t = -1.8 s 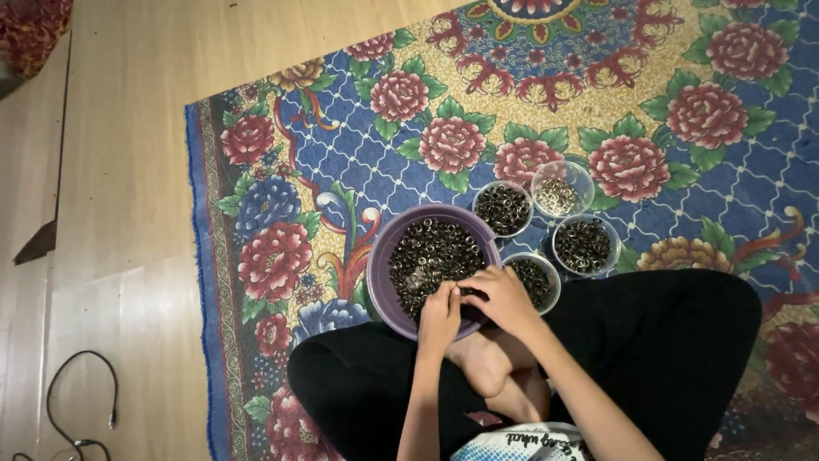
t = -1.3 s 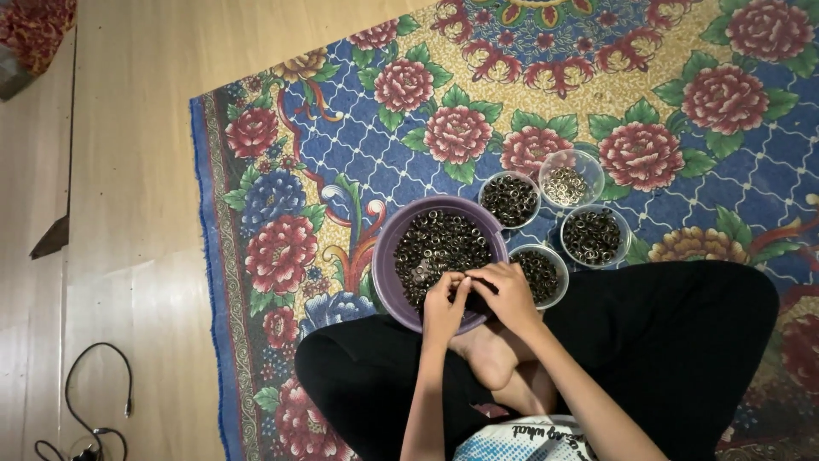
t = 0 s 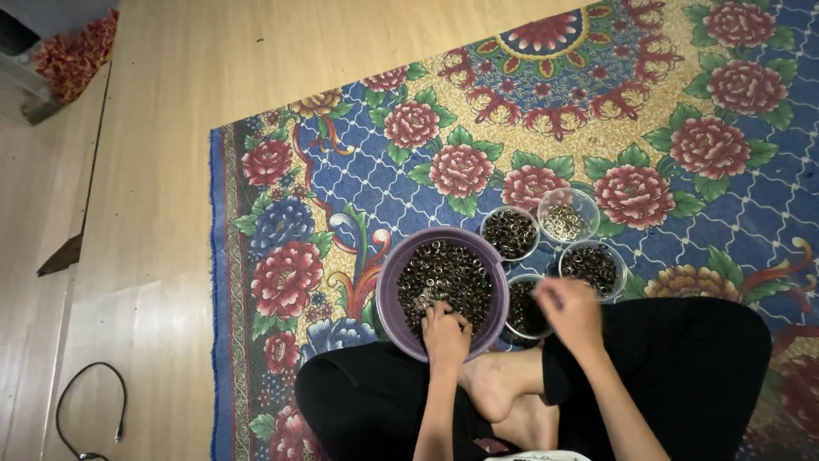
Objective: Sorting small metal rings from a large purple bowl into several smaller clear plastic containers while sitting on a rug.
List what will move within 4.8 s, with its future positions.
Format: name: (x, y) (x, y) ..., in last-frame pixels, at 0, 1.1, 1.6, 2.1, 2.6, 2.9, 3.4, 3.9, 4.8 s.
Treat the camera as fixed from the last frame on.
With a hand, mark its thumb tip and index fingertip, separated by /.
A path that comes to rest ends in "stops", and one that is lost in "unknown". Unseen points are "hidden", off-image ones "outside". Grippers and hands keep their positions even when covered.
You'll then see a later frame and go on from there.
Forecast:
small silver ring: hidden (478, 314) (490, 310) (571, 240) hidden hidden hidden hidden hidden
small silver ring: hidden hidden hidden hidden (471, 310) (485, 308) (558, 248) hidden hidden
left hand: (469, 328)/(464, 330) (478, 318)/(479, 317) (473, 311)/(472, 309) (468, 321)/(462, 324) (473, 314)/(470, 313) (477, 319)/(472, 315) (468, 323)/(464, 326) (463, 308)/(463, 310) (473, 311)/(472, 312)
right hand: (535, 292)/(536, 289) (503, 315)/(501, 297) (492, 313)/(494, 311) (570, 244)/(578, 235) (486, 304)/(484, 294) (488, 309)/(489, 307) (556, 249)/(559, 244) (483, 309)/(481, 292) (477, 313)/(474, 305)

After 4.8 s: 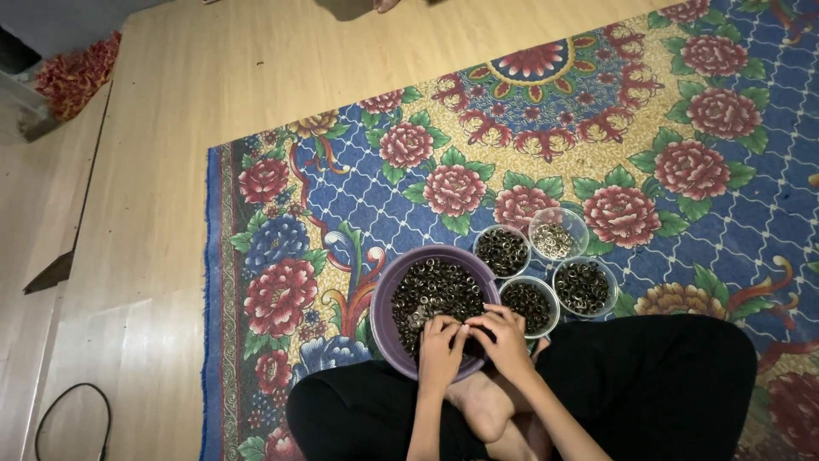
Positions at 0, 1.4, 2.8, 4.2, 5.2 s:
small metal ring: (466, 325) (568, 292) hidden hidden hidden
small metal ring: hidden hidden (467, 336) (557, 286) hidden
left hand: (467, 329)/(465, 329) (462, 340)/(459, 341) (468, 336)/(473, 337) (464, 353)/(458, 348) (464, 329)/(459, 323)
right hand: (470, 330)/(467, 323) (567, 290)/(573, 289) (473, 341)/(467, 330) (553, 288)/(559, 284) (474, 333)/(476, 332)

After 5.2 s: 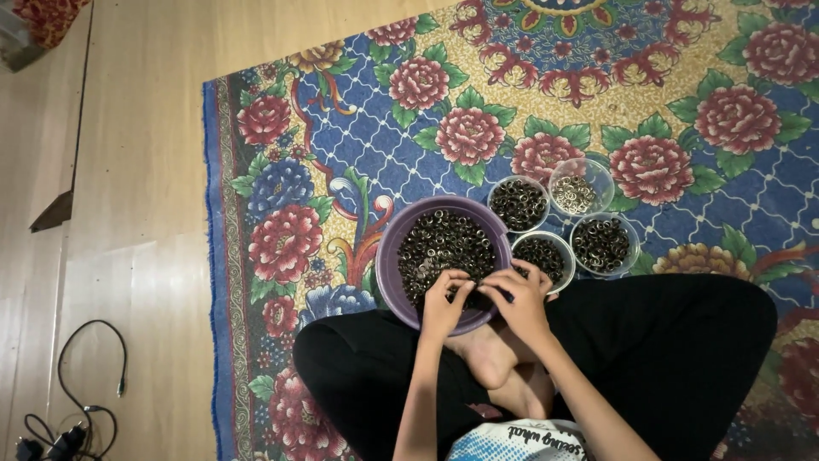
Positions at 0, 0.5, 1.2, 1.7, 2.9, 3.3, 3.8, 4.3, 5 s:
small metal ring: (476, 284) (597, 248) hidden hidden hidden hidden hidden hidden hidden
left hand: (472, 281)/(467, 275) (465, 295)/(462, 300) (464, 290)/(460, 292) (466, 290)/(462, 292) (463, 284)/(463, 278) stops
right hand: (482, 286)/(484, 285) (593, 247)/(602, 248) (624, 255)/(630, 245) (587, 231)/(597, 225) (621, 255)/(617, 236) (625, 255)/(616, 243) (607, 249)/(608, 240) (631, 243)/(633, 239) (620, 260)/(609, 243)

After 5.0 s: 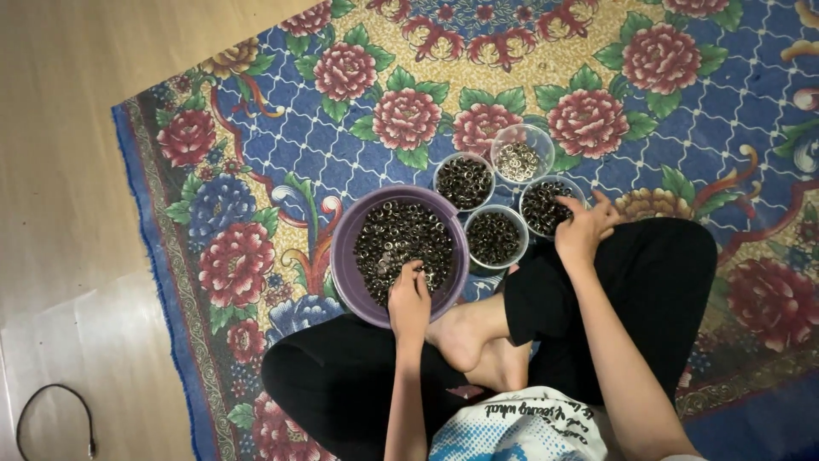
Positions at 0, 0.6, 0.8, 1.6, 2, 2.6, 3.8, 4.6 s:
small bunch of dark metal rings: (420, 269) (437, 275) (437, 276) (434, 282) (438, 275) (425, 278) stops
left hand: (422, 275)/(421, 265) (434, 277)/(422, 257) (435, 274)/(425, 257) (449, 281)/(442, 278) (443, 274)/(442, 274) (432, 276)/(423, 263) (444, 289)/(440, 276) (436, 276)/(435, 274)
right hand: (572, 219)/(559, 204) (442, 281)/(443, 276) (442, 282)/(442, 274) (485, 250)/(491, 238) (462, 274)/(460, 263) (468, 264)/(468, 253) (441, 289)/(435, 279) (472, 256)/(470, 252)

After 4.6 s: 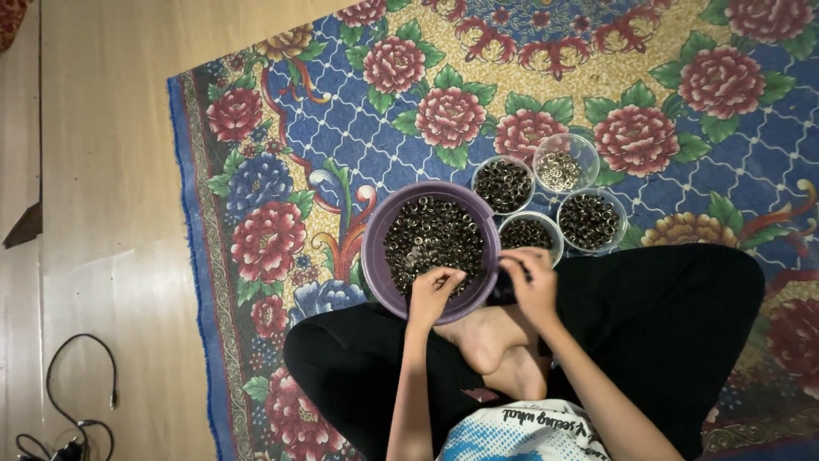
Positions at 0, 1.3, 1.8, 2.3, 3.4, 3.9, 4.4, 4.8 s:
small metal ring: hidden (450, 279) (469, 275) (469, 273) (513, 249) hidden hidden hidden
right hand: (505, 259)/(503, 254) (517, 253)/(527, 234) (472, 283)/(471, 274) (474, 278)/(473, 270) (514, 248)/(514, 254) (510, 250)/(512, 238) (465, 278)/(463, 266) (465, 278)/(459, 266)

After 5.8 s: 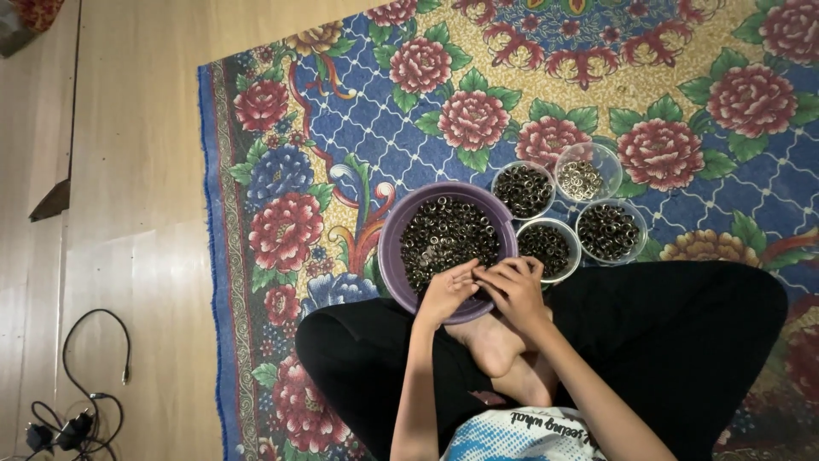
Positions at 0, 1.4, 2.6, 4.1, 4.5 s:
small dark metal ring: (476, 273) (609, 225) hidden hidden hidden
small dark metal ring: hidden hidden (475, 271) (555, 243) (600, 228)
left hand: (476, 289)/(475, 260) (471, 288)/(470, 279) (465, 269)/(477, 265) stops
right hand: (479, 281)/(477, 276) (608, 227)/(613, 221) (482, 275)/(484, 270) (555, 242)/(556, 241) (593, 235)/(602, 219)

